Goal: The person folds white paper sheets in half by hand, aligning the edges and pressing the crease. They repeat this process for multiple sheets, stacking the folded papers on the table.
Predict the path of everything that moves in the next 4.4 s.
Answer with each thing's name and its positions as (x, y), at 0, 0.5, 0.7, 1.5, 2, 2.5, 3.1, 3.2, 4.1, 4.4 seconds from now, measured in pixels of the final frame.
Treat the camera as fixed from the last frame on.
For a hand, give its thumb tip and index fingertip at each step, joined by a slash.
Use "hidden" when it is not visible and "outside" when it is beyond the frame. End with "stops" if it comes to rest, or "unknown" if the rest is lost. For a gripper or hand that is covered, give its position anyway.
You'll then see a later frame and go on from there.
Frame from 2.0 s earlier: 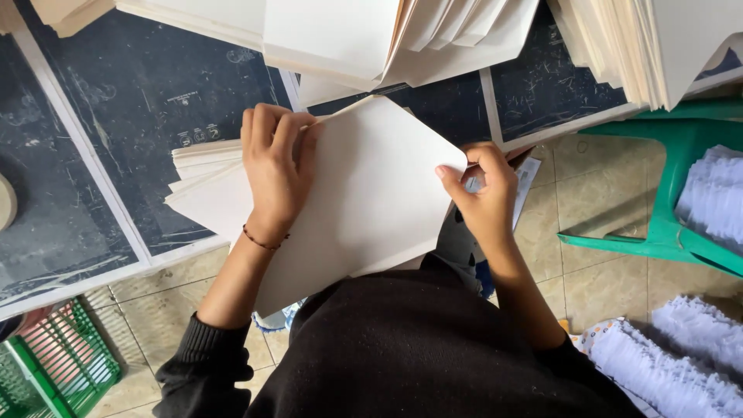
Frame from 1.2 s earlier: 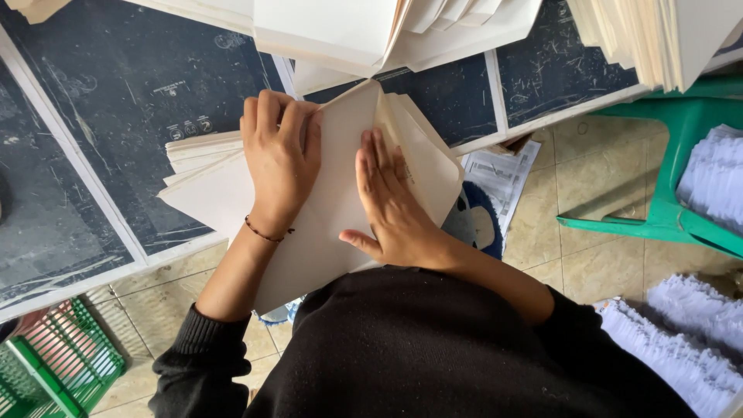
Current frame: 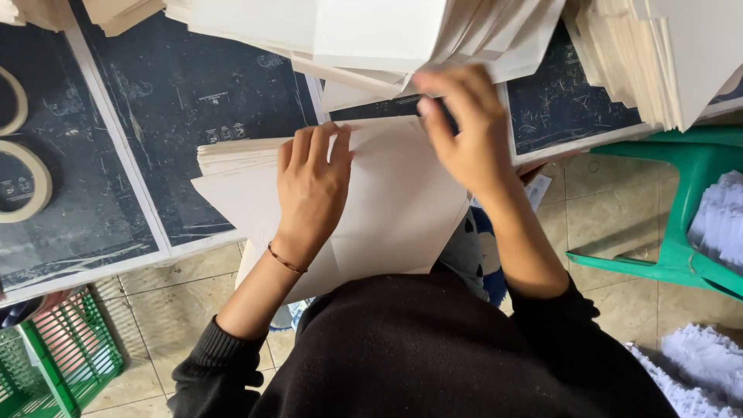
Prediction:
white paper sheet: (348, 203) (351, 212) (352, 220) (345, 204) (337, 206) (350, 83) (282, 68) stops
white paper sheet: hidden hidden hidden hidden hidden (353, 222) (345, 206) (345, 207) (349, 217) (342, 208)
left hand: (346, 147)/(345, 128) (355, 147)/(358, 149) (360, 154)/(359, 163) (349, 135)/(352, 138) (339, 133)/(344, 136) (304, 132)/(307, 115) (345, 149)/(352, 140) (344, 151)/(354, 141) (361, 152)/(359, 151) (342, 135)/(343, 138)
right hand: (429, 96)/(419, 84) (399, 136)/(397, 144) (391, 148)/(399, 158) (438, 189)/(429, 181) (401, 210)/(433, 153) (469, 52)/(478, 17) (439, 107)/(442, 83) (423, 136)/(411, 115) (433, 162)/(427, 145) (446, 177)/(466, 173)

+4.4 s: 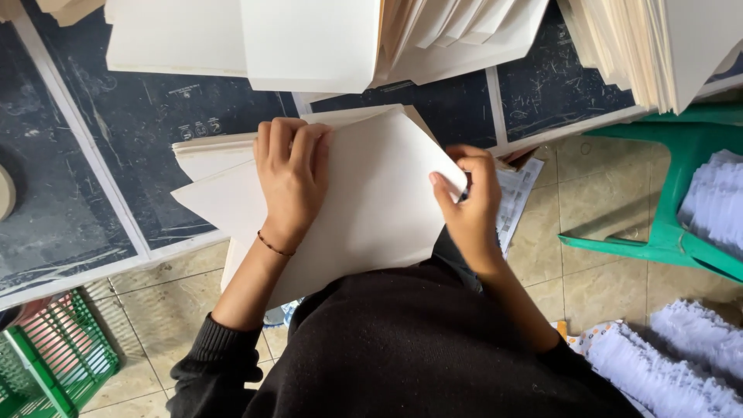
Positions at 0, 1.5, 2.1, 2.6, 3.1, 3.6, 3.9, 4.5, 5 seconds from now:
white paper sheet: (327, 207) (255, 25) stops
white paper sheet: hidden (329, 207) (327, 215) (329, 222) (325, 223) (318, 208) (315, 210) (319, 222) (288, 205)
left hand: (323, 130)/(324, 134) (329, 144)/(336, 128) (314, 149)/(329, 145) (321, 153)/(329, 161) (337, 147)/(335, 149) (314, 131)/(317, 134) (315, 133)/(317, 134) (315, 138)/(313, 142) (216, 126)/(221, 138)
right hand: (434, 171)/(455, 166) (422, 84)/(419, 60) (386, 137)/(385, 140) (379, 148)/(386, 162) (419, 166)/(421, 135) (418, 188)/(411, 185) (353, 235)/(382, 163) (413, 226)/(476, 141) (415, 187)/(433, 207)

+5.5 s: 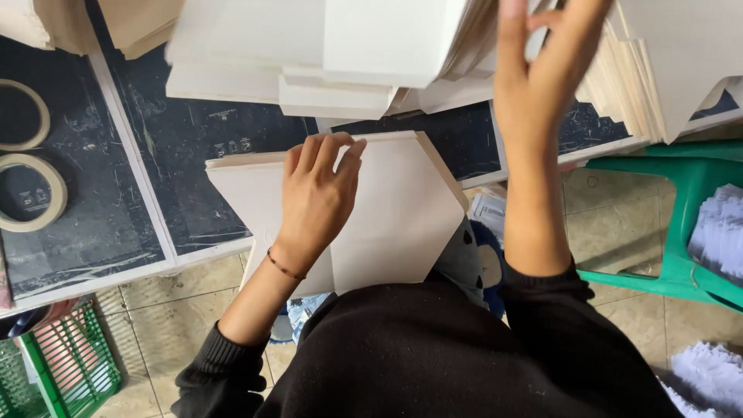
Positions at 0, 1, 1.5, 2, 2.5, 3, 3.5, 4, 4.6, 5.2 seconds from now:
white paper sheet: (346, 215) (340, 229) (348, 238) (342, 221) (334, 221) (330, 221) (328, 84) (319, 10) stops
white paper sheet: hidden hidden hidden hidden hidden hidden (355, 222) (349, 212) (343, 223) (349, 241)
left hand: (350, 155)/(361, 143) (336, 163)/(345, 163) (354, 181)/(352, 181) (336, 141)/(336, 144) (334, 143)/(338, 145) (331, 145)/(334, 143) (270, 155)/(293, 151) (355, 151)/(357, 139) (343, 168)/(355, 159) (333, 169)/(351, 164)
right hand: outside (391, 156)/(393, 161) (383, 181)/(388, 177) (438, 185)/(461, 186) (364, 238)/(398, 173) (421, 222)/(452, 155) (475, 32)/(474, 1) (503, 33)/outside (402, 150)/(392, 151) (389, 159)/(379, 155)

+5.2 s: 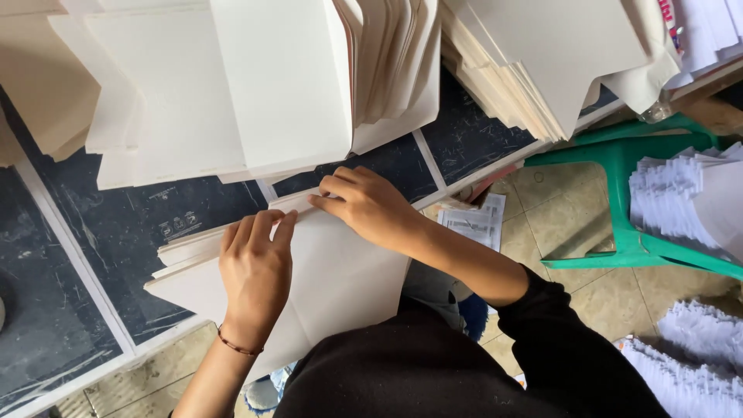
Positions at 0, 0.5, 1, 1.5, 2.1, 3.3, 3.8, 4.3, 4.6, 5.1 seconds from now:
white paper sheet: (302, 290) (300, 291) (305, 294) (298, 277) (294, 273) (231, 178) (223, 72) stops
white paper sheet: hidden hidden hidden hidden hidden (300, 308) (296, 272) (297, 273) (305, 281) (306, 285)
left hand: (274, 224)/(291, 216) (285, 214)/(286, 219) (303, 236)/(301, 230) (278, 203)/(276, 205) (283, 199)/(279, 203) (181, 266)/(188, 253) (279, 217)/(273, 204) (298, 213)/(295, 200) (311, 223)/(303, 208) (290, 218)/(305, 211)
right hand: (327, 204)/(316, 202) (327, 196)/(328, 205) (333, 230)/(333, 227) (396, 219)/(408, 207) (319, 270)/(336, 208) (387, 146)/(380, 119) (343, 192)/(330, 189) (340, 191)/(329, 189) (343, 205)/(339, 203) (350, 198)/(346, 201)

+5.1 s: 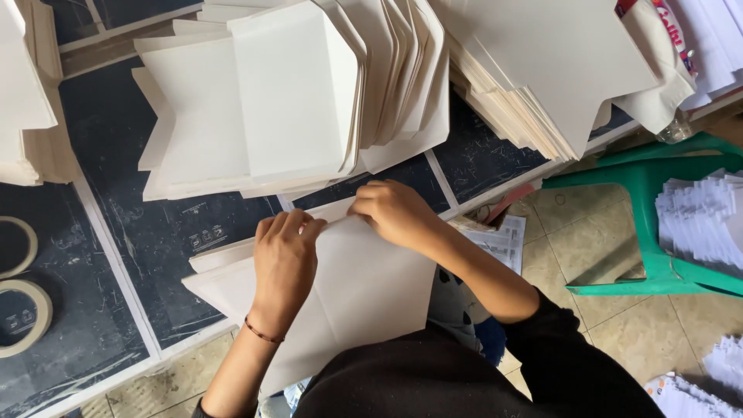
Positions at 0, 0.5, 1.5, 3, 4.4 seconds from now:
white paper sheet: (319, 296) (311, 292) (308, 296) (319, 299) (317, 261)
left hand: (307, 233)/(321, 226) (288, 250)/(297, 226) (286, 254)/(268, 235) (318, 232)/(326, 227) (309, 199)/(306, 198)
right hand: (363, 214)/(359, 218) (375, 219)/(358, 209) (384, 226)/(375, 220) (350, 223)/(357, 234) (408, 229)/(422, 219)

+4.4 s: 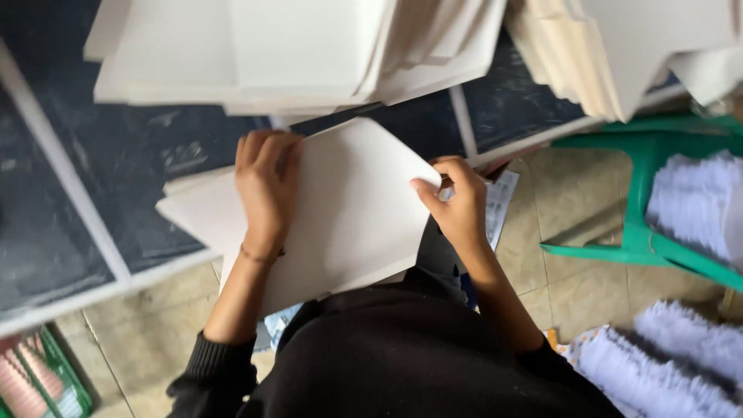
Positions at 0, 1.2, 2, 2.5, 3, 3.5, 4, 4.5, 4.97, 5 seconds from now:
white paper sheet: (308, 215) (282, 225) (214, 111) stops
left hand: (297, 144)/(295, 142) (221, 168)/(223, 162) (294, 180)/(297, 165) (294, 180)/(300, 173) (284, 174)/(285, 183) (310, 182)/(300, 179) (284, 167)/(277, 175) (279, 167)/(276, 173) stops
right hand: (411, 181)/(427, 171) (395, 211)/(403, 229) (360, 151)/(346, 147) (350, 165)/(348, 161) (343, 165)/(351, 174) (360, 183)/(348, 167) (390, 188)/(410, 179) (320, 254)/(341, 175) (398, 193)/(393, 139) (395, 200)/(392, 147)

